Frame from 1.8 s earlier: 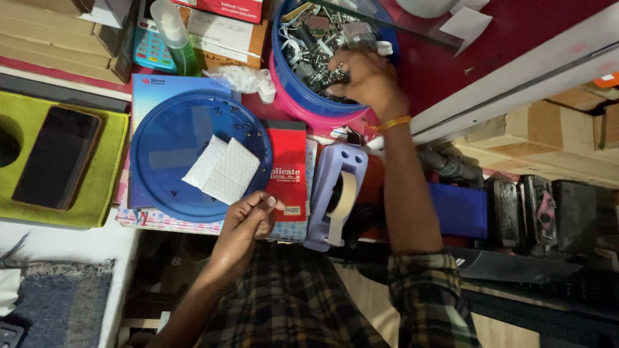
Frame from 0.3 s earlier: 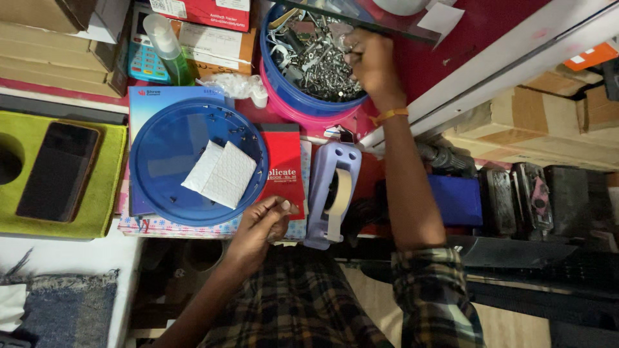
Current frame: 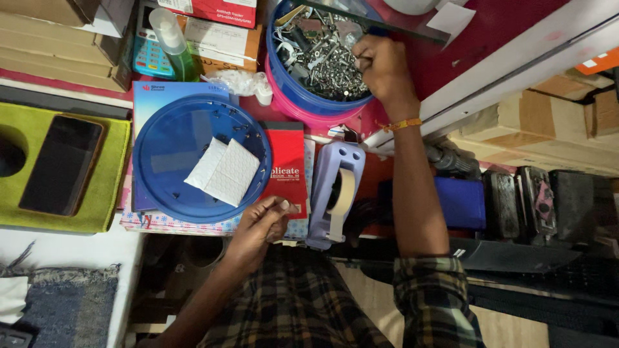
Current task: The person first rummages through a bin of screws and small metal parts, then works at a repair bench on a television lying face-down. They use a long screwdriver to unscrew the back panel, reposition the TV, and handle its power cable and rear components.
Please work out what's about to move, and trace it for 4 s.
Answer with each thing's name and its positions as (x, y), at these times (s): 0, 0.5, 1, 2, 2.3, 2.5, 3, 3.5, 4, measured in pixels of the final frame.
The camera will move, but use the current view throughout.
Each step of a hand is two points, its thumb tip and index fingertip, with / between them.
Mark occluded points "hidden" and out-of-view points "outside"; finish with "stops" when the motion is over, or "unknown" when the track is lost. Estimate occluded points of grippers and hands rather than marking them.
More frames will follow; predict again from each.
small silver screw: hidden hidden hidden hidden hidden (223, 190) (258, 176) (279, 141) hidden
left hand: (284, 205)/(295, 212) (284, 205)/(294, 215) (271, 198)/(284, 198) (215, 161)/(273, 136) (213, 160)/(270, 134) (212, 161)/(269, 131) (257, 162)/(272, 145) (260, 169)/(278, 160) (253, 196)/(265, 179)
right hand: (366, 62)/(356, 53) (347, 67)/(351, 64) (354, 56)/(354, 53) (293, 164)/(279, 155) (295, 162)/(278, 157) (280, 186)/(275, 173) (312, 159)/(311, 155) (333, 133)/(335, 133) (255, 157)/(243, 123)

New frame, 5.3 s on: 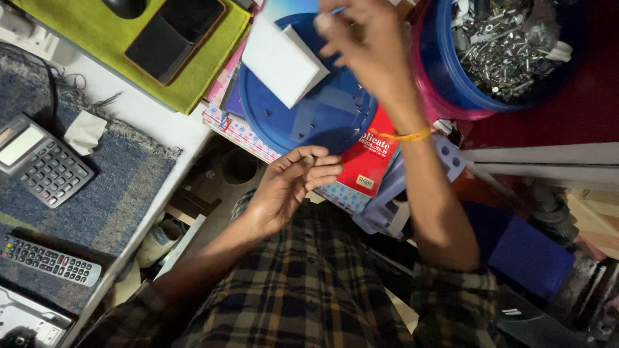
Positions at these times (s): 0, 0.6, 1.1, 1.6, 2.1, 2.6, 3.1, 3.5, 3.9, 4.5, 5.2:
few small dark screws: hidden hidden hidden hidden hidden hidden hidden (307, 177) (312, 154) (321, 155) (316, 166)
small silver screw: hidden hidden (370, 90) (353, 109) stops
left hand: (309, 157)/(325, 152) (327, 184)/(337, 202) (321, 179)/(340, 191) (316, 177)/(336, 187) (315, 175)/(336, 185) (316, 171)/(337, 183) (318, 173)/(336, 176) (306, 152)/(330, 155) (270, 121)/(330, 125) (307, 121)/(346, 131) (309, 133)/(340, 146)
right hand: (324, 21)/(324, 12) (392, 90)/(389, 79) (384, 104)/(373, 95) (389, 97)/(379, 84) (395, 87)/(382, 70) (388, 83)/(376, 69) (469, 47)/(462, 38) (471, 75)/(467, 58) (464, 77)/(476, 53) (466, 70)/(470, 60) (514, 48)/(511, 31)

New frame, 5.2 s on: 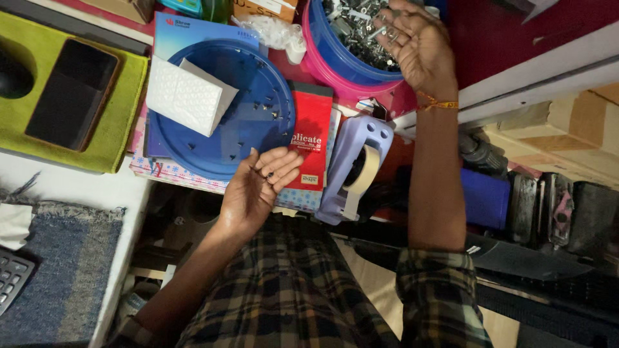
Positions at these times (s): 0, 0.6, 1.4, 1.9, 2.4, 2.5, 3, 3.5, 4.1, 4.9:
few small dark screws: (268, 176) (268, 179) (265, 184) (265, 192) (266, 192) (265, 193) (264, 194) (266, 195) hidden hidden
left hand: (251, 147)/(285, 150) (251, 153)/(283, 156) (249, 157)/(281, 161) (250, 166)/(281, 171) (251, 167)/(282, 174) (250, 167)/(281, 174) (249, 168)/(281, 176) (252, 168)/(284, 175) (256, 168)/(287, 174) (262, 169)/(293, 178)
right hand: (406, 17)/(397, 3) (402, 21)/(392, 1) (391, 24)/(384, 15) (384, 46)/(374, 11) (356, 41)/(365, 17) (354, 37)/(364, 18) (387, 24)/(390, 14) (392, 27)/(386, 13) (397, 37)/(385, 13) (401, 39)/(392, 20)

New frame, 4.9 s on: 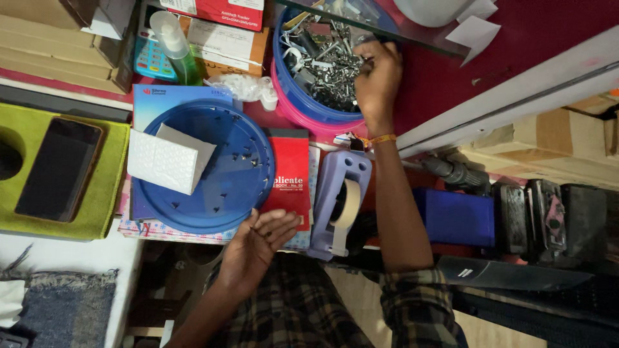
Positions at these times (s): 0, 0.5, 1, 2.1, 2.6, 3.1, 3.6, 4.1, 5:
right hand: (371, 69)/(359, 54) (354, 65)/(341, 52) (317, 90)/(331, 80) (342, 75)/(337, 52) (339, 81)/(329, 81) (340, 82)/(329, 83) (337, 84)/(314, 76) (340, 78)/(322, 57) (346, 72)/(336, 65)

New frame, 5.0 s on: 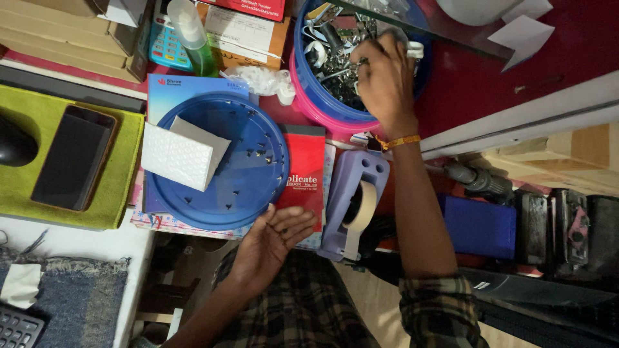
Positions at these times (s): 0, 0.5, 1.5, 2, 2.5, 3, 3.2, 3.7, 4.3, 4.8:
white plastic ring piece: (315, 52) (315, 52) (315, 52) (315, 52) (315, 52) (322, 62) (341, 58) hidden hidden hidden
left hand: (267, 206)/(301, 212) (268, 204)/(302, 210) (258, 203)/(291, 208) (258, 204)/(292, 209) (255, 204)/(286, 207) (259, 203)/(291, 208) (261, 203)/(293, 208) (261, 201)/(294, 207) (268, 197)/(300, 203) (270, 196)/(303, 203)
right hand: (366, 66)/(356, 59) (366, 71)/(346, 52) (348, 63)/(345, 57) (347, 59)/(348, 51) (351, 60)/(344, 66) (320, 77)/(317, 55) (336, 59)/(338, 45) (324, 67)/(325, 51) (321, 62)/(332, 39) (328, 58)/(332, 38)

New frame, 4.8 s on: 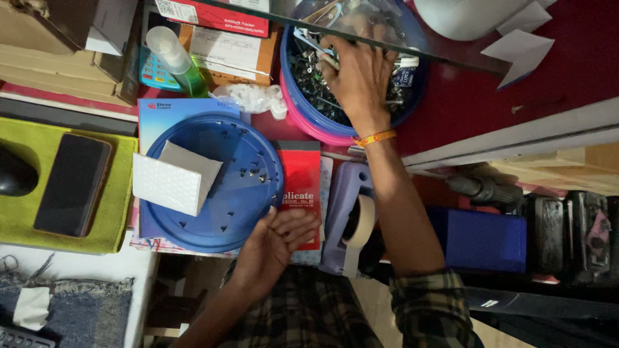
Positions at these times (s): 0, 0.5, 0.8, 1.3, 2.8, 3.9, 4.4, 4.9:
left hand: (270, 208)/(304, 214) (267, 209)/(299, 213) (269, 206)/(301, 211) (270, 202)/(304, 207) (274, 199)/(307, 202) (268, 197)/(303, 201) (263, 208)/(298, 212) (265, 214)/(296, 218)
right hand: (324, 64)/(327, 44) (336, 69)/(326, 72) (335, 72)/(319, 65) (322, 83)/(322, 66) (345, 48)/(335, 43) (325, 83)/(320, 72) (323, 77)/(323, 70) (348, 50)/(345, 54)

